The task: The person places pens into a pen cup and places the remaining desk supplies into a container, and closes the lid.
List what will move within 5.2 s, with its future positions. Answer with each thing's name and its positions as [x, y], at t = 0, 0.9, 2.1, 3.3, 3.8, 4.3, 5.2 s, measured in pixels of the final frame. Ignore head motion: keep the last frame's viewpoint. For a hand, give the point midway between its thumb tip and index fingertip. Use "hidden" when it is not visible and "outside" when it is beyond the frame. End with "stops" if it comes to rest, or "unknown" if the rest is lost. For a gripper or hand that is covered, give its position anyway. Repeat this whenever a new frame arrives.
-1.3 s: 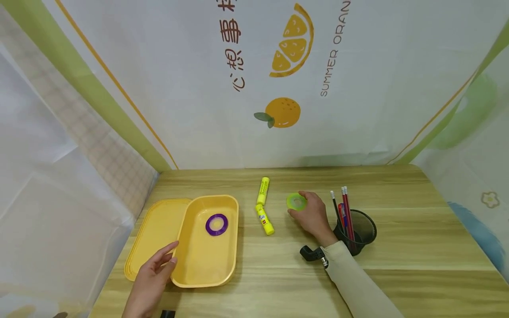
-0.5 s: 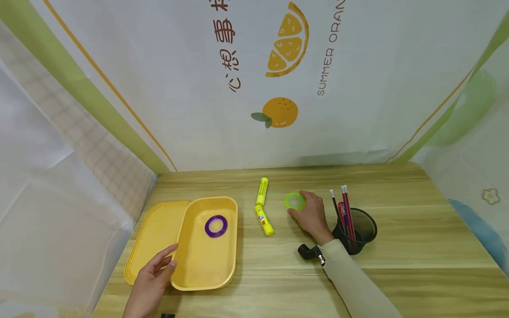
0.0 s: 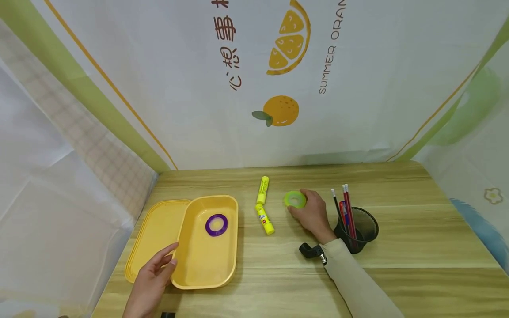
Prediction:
green tape roll: [295, 200] [288, 197] [265, 204] [234, 222] [221, 228] [214, 232] [207, 237]
right hand: [291, 199] [284, 195] [260, 204] [229, 222] [214, 226] [205, 231] [200, 237]

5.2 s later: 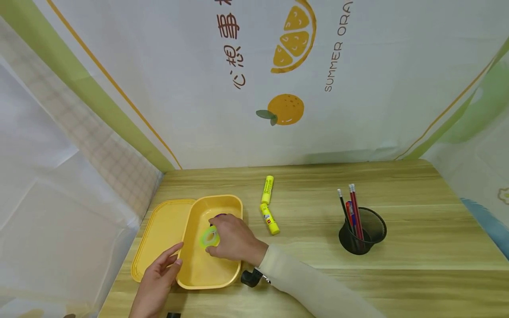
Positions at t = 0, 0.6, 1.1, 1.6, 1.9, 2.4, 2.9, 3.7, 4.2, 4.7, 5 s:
green tape roll: [212, 238] [212, 243] [211, 249] stops
right hand: [204, 237] [205, 242] [203, 241] [204, 233] [206, 230] [222, 221] [245, 212] [262, 211] [260, 213] [263, 213] [264, 212]

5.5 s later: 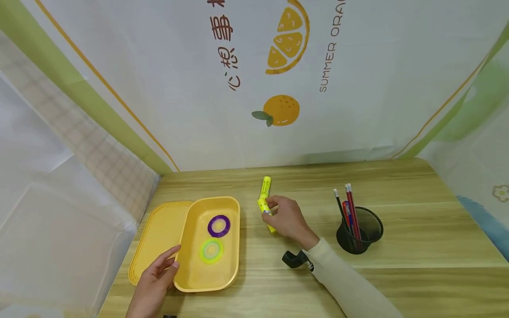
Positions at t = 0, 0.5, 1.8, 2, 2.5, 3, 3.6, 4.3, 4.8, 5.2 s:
yellow glue stick: [266, 216] [260, 213] [226, 230] [220, 234] [211, 246] [202, 258] [199, 266] [201, 268] stops
right hand: [260, 209] [252, 206] [220, 223] [215, 228] [203, 241] [194, 254] [190, 263] [190, 263] [190, 256] [195, 246]

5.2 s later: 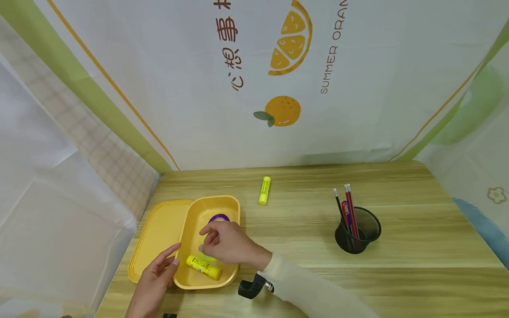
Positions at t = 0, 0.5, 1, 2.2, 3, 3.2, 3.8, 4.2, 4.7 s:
right hand: [195, 244] [216, 227] [231, 214] [258, 185] [258, 186] stops

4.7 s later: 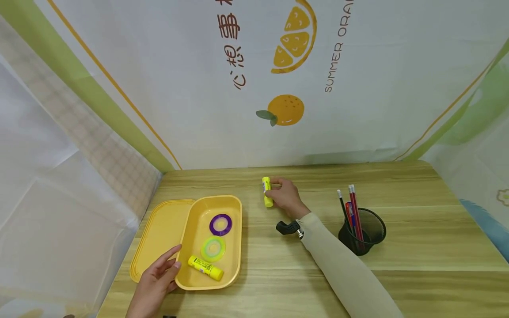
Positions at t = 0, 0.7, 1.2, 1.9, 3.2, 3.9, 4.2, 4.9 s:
yellow glue stick: [267, 192] [264, 191] [258, 191] [240, 197] [213, 220] [206, 222] [204, 227] [199, 230]
right hand: [263, 187] [261, 188] [254, 189] [236, 193] [207, 217] [199, 220] stops

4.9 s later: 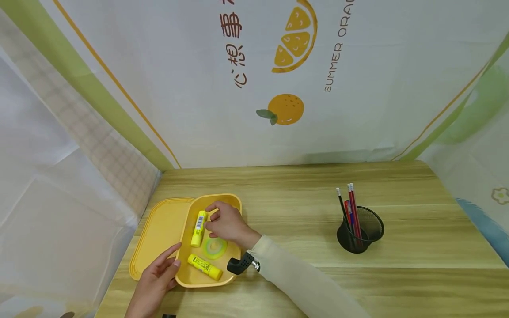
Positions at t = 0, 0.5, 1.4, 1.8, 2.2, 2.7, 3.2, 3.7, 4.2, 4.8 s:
left hand: [176, 252] [174, 251] [147, 248] [132, 249] [128, 251] [125, 256] stops
right hand: [200, 219] [202, 216] [222, 227] [231, 240] [231, 244] [231, 245] [230, 244] [230, 245] [231, 245] [236, 231]

